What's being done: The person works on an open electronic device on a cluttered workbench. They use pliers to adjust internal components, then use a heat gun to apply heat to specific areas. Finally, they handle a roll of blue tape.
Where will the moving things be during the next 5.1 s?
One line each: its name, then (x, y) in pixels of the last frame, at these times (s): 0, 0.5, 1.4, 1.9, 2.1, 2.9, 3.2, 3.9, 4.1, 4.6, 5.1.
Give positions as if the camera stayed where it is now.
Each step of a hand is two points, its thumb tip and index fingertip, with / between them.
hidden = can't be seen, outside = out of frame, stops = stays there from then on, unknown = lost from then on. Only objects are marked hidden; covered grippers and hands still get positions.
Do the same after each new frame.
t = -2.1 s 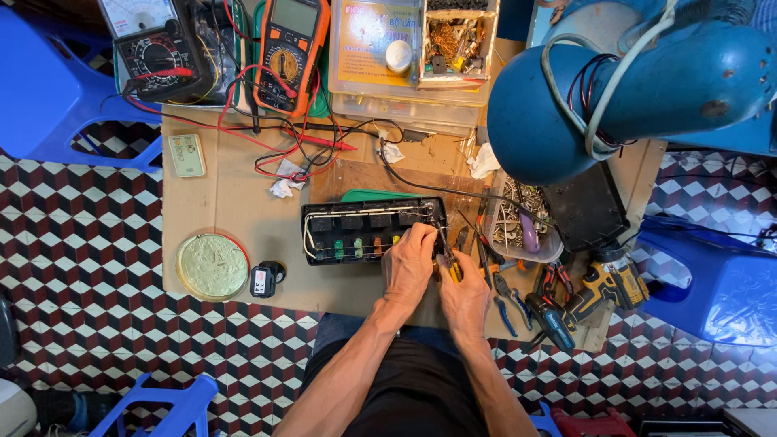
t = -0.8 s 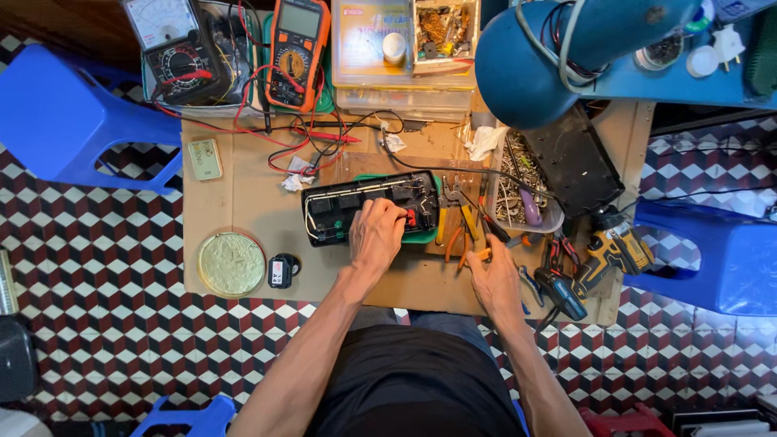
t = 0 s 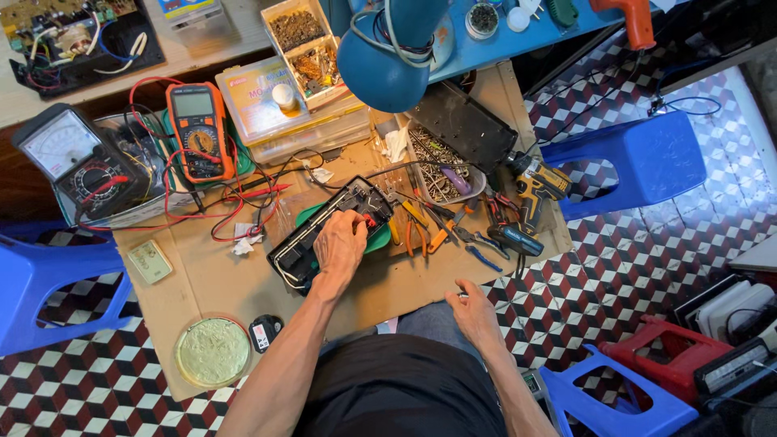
open black electronic device with coloured components: (330, 233) (341, 243) (341, 243) (341, 243) (341, 243) (341, 243) (341, 243) (341, 243) (341, 243) (341, 243) (350, 245)
black plastic cover: (463, 125) (463, 125) (474, 133) (555, 120) (554, 98) (512, 103) stops
left hand: (362, 222)/(360, 222) (310, 262)/(308, 261) (386, 294)/(392, 301) (426, 272)/(426, 281) (424, 284)/(425, 291) (429, 321)/(430, 327) (427, 322)/(428, 328) (386, 333)/(385, 339) (355, 336)/(356, 341) (303, 320)/(299, 319) (345, 295)/(302, 238)
right hand: (448, 292)/(459, 279) (467, 234)/(468, 242) (510, 137)/(508, 132) (587, 145)/(580, 147) (580, 115)/(576, 116) (509, 178)/(504, 184) (481, 214)/(475, 209) (486, 227)/(482, 237) (456, 249)/(459, 256) (441, 248)/(442, 252) (456, 270)/(457, 271)

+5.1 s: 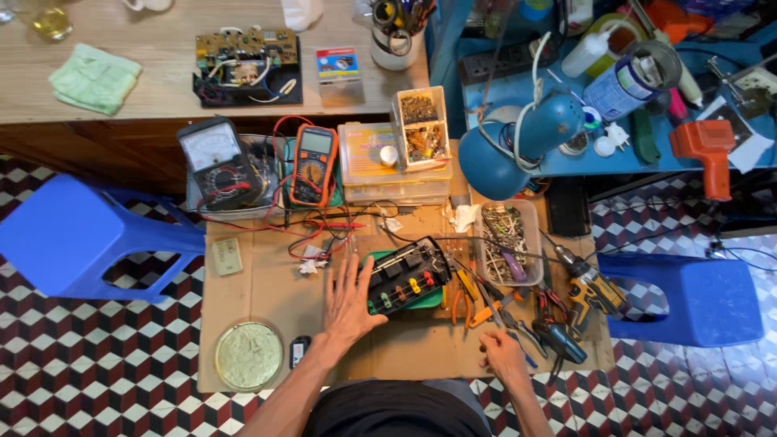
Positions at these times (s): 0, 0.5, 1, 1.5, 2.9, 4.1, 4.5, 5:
open black electronic device with coloured components: (398, 278) (400, 268) (408, 269) (419, 272) (436, 278) (436, 278) (436, 278) (401, 284)
yellow and black cordless drill: (590, 288) (590, 288) (589, 282) (628, 307) (602, 284) (570, 270) stops
green utility knife: (645, 137) (645, 137) (645, 137) (645, 137) (645, 137) (645, 137) (661, 129) (584, 284)
left hand: (384, 320)/(368, 256) (379, 306)/(383, 241) (396, 307)/(384, 254) (411, 314)/(388, 270) (417, 319)/(395, 284) (407, 322)/(388, 290) (416, 354)/(387, 325) (410, 304)/(403, 288)
right hand: (483, 336)/(483, 337) (556, 343)/(555, 343) (561, 307)/(577, 314) (594, 331)/(617, 333) (566, 314)/(587, 311) (688, 155)/(710, 146) (655, 145)/(676, 131) (595, 255)/(572, 244)

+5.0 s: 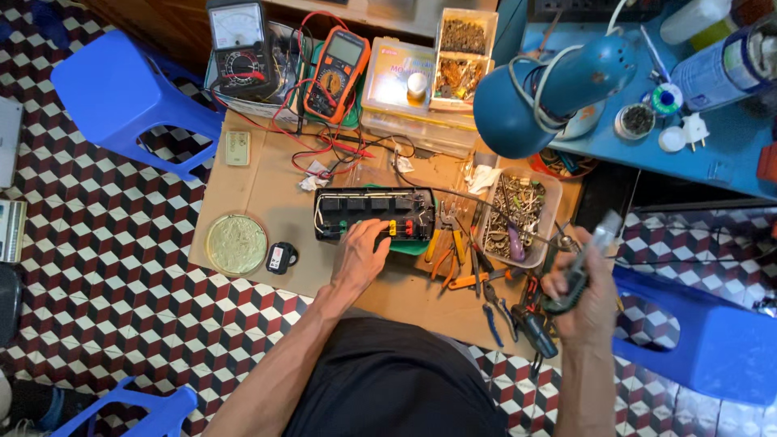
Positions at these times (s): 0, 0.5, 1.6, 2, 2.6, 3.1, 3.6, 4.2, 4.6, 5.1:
open black electronic device with coloured components: (374, 214) (369, 195) (372, 180) (371, 179) (371, 180) (368, 166) (372, 185) (383, 164) stops
green utility knife: (575, 274) (415, 263) (400, 238) (400, 238) (399, 238) (398, 238) (405, 234) (418, 229) stops
left hand: (387, 242)/(385, 224) (398, 216)/(400, 208) (398, 213)/(398, 212) (398, 212)/(396, 213) (398, 213)/(396, 213) (382, 195)/(382, 181) (354, 211)/(345, 192) (364, 206)/(362, 180) stops
right hand: (597, 245)/(580, 229) (433, 244)/(434, 235) (403, 231)/(411, 222) (411, 228)/(408, 220) (408, 227)/(405, 220) (408, 227)/(407, 220) (415, 222)/(412, 213) (420, 215)/(421, 206) stops

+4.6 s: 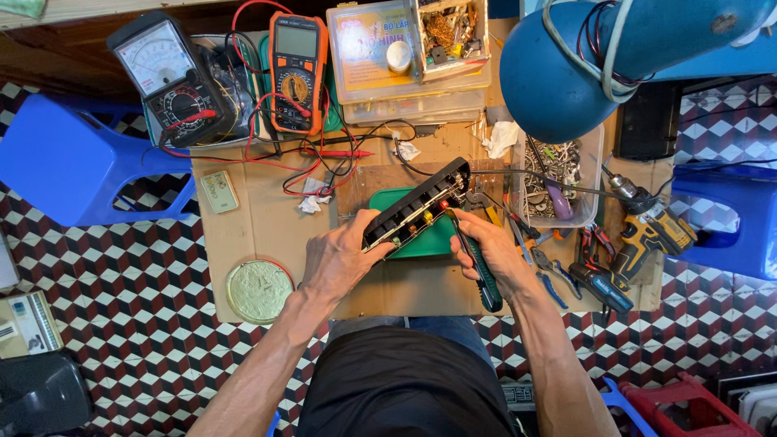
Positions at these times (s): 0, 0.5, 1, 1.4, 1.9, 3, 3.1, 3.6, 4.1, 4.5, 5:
open black electronic device with coloured components: (409, 214) (410, 220) (402, 234) (403, 237) (416, 250) (413, 247) (412, 247) (409, 231) (410, 234) (409, 233) (402, 234)
green utility knife: (478, 268) (480, 270) (476, 276) (472, 282) (540, 217) (490, 214) (493, 217) (513, 226) (526, 242) (522, 243) (524, 248)
left hand: (391, 245)/(376, 216) (392, 252)/(379, 220) (387, 252)/(368, 225) (384, 257)/(370, 237) (401, 267)/(385, 258) (406, 266)/(382, 249) (401, 267)/(377, 248) (390, 234)/(380, 212) (418, 209)/(415, 207) (423, 205)/(421, 199) (406, 198)/(401, 193)
right hand: (465, 223)/(456, 209) (462, 226)/(452, 212) (452, 235)/(445, 217) (466, 241)/(459, 225) (498, 255)/(482, 237) (454, 228)/(455, 220) (456, 232)/(456, 224) (473, 236)/(471, 232) (481, 250)/(478, 246) (481, 248)/(478, 242) (486, 255)/(482, 252)

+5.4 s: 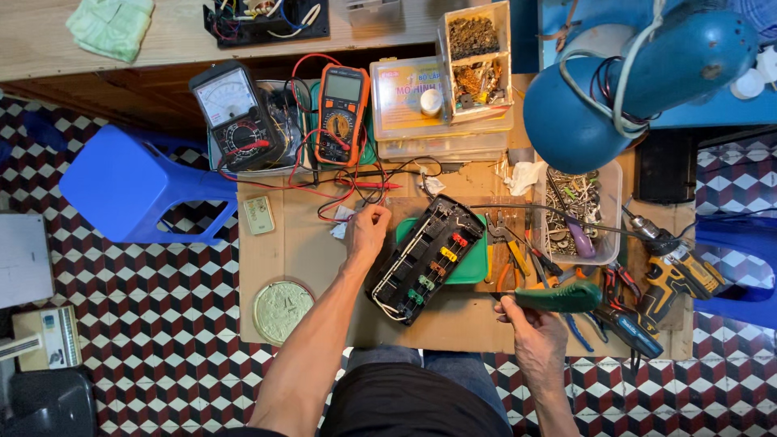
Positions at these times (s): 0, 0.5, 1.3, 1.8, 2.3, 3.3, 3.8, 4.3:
open black electronic device with coloured components: (426, 259) (426, 259) (426, 259) (424, 266) (433, 262) (447, 253) (445, 252) (449, 245)
green utility knife: (555, 297) (569, 315) (562, 296) (521, 264) (517, 228) (517, 222) (505, 225) (501, 220)
left hand: (387, 211)/(384, 212) (495, 236)/(492, 237) (489, 210)/(483, 210) (410, 292)/(379, 269) (430, 290)/(403, 256) (443, 286)/(404, 235) (439, 282)/(401, 232) (441, 283)/(412, 223)
right hand: (508, 301)/(506, 295) (524, 312)/(522, 309) (511, 292)/(509, 288) (479, 265)/(478, 262) (475, 240)/(470, 240) (476, 234)/(471, 233) stops

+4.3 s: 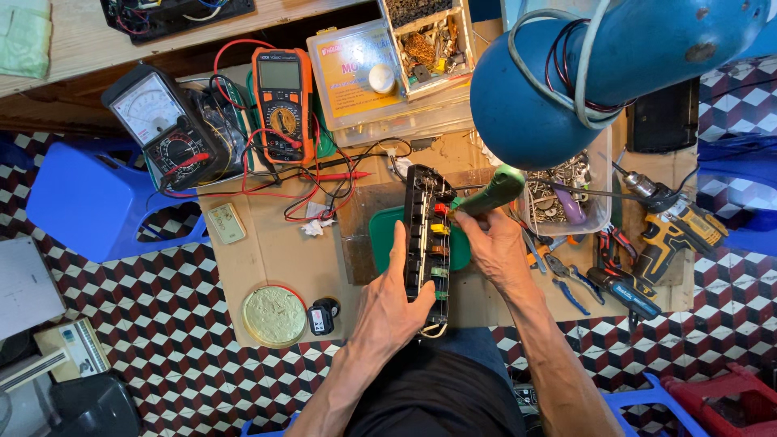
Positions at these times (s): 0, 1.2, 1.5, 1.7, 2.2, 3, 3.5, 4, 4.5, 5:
open black electronic device with coloured components: (429, 250) (425, 253) (424, 254) (423, 255) (420, 257) (423, 256) (432, 251) (434, 250) (434, 254) (410, 236)
green utility knife: (492, 194) (502, 190) (502, 190) (504, 190) (505, 192) (498, 202) (522, 201) (530, 203) (555, 211) (520, 246)
left hand: (426, 284)/(389, 218) (418, 280)/(384, 225) (415, 278)/(383, 227) (415, 277)/(382, 227) (409, 276)/(384, 227) (413, 275)/(384, 225) (427, 286)/(401, 220) (427, 290)/(406, 226) (409, 279)/(394, 232) (371, 242)/(368, 215)
right hand: (460, 216)/(460, 210) (460, 210)/(458, 206) (463, 208)/(459, 205) (463, 209)/(460, 203) (462, 213)/(458, 209) (462, 222)/(460, 218) (474, 219)/(470, 216) (477, 217)/(472, 214) (504, 231)/(501, 229) (508, 287)/(509, 285)

